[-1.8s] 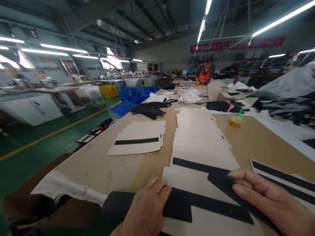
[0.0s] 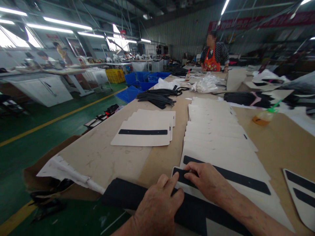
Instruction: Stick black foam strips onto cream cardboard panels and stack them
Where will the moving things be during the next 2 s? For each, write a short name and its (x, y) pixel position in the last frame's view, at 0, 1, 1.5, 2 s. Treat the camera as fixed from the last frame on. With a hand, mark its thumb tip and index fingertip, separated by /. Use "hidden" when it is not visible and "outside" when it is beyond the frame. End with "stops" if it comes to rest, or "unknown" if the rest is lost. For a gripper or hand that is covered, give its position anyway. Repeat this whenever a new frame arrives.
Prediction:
bunch of black foam strips: (154, 204) hidden hidden (151, 196)
black foam strip: (219, 195) (213, 189) (209, 185) (219, 188)
right hand: (186, 174)/(183, 176) (276, 209)/(278, 207) (267, 199)/(271, 203) (267, 200)/(266, 204)

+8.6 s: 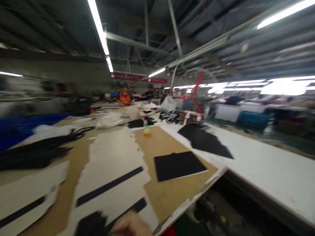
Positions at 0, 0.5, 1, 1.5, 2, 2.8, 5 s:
black foam strip: hidden outside (147, 188) (100, 224) (100, 224) (102, 222) (103, 221)

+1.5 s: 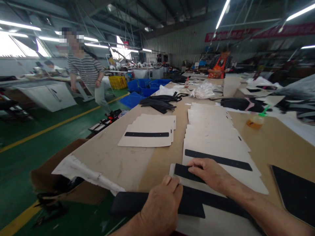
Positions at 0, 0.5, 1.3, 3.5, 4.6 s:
bunch of black foam strips: (157, 203) (157, 204) (156, 202) (162, 196) (171, 189)
black foam strip: (214, 184) (211, 182) (211, 182) (203, 176) (201, 174)
left hand: (176, 204)/(183, 190) (173, 208)/(181, 188) (175, 212)/(181, 189) (164, 202)/(177, 185) (170, 191)/(177, 173)
right hand: (190, 169)/(188, 173) (186, 169)/(184, 176) (187, 169)/(184, 170) (244, 185)/(246, 189) (260, 206)/(240, 184)

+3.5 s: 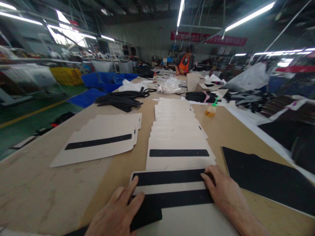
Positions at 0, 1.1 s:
bunch of black foam strips: (121, 220) (135, 204)
left hand: (124, 228)/(143, 196) (133, 208)/(143, 181)
right hand: (205, 173)/(206, 176) (217, 189)/(202, 172)

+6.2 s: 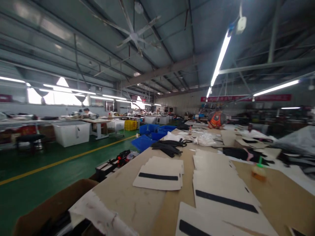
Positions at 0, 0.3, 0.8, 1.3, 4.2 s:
black foam strip: hidden outside (224, 214) (211, 211) (212, 218)

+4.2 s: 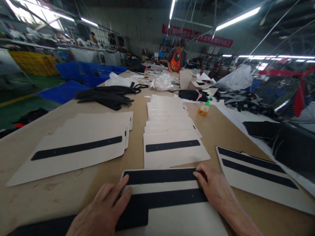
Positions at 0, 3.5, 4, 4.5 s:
bunch of black foam strips: (94, 220) hidden hidden outside

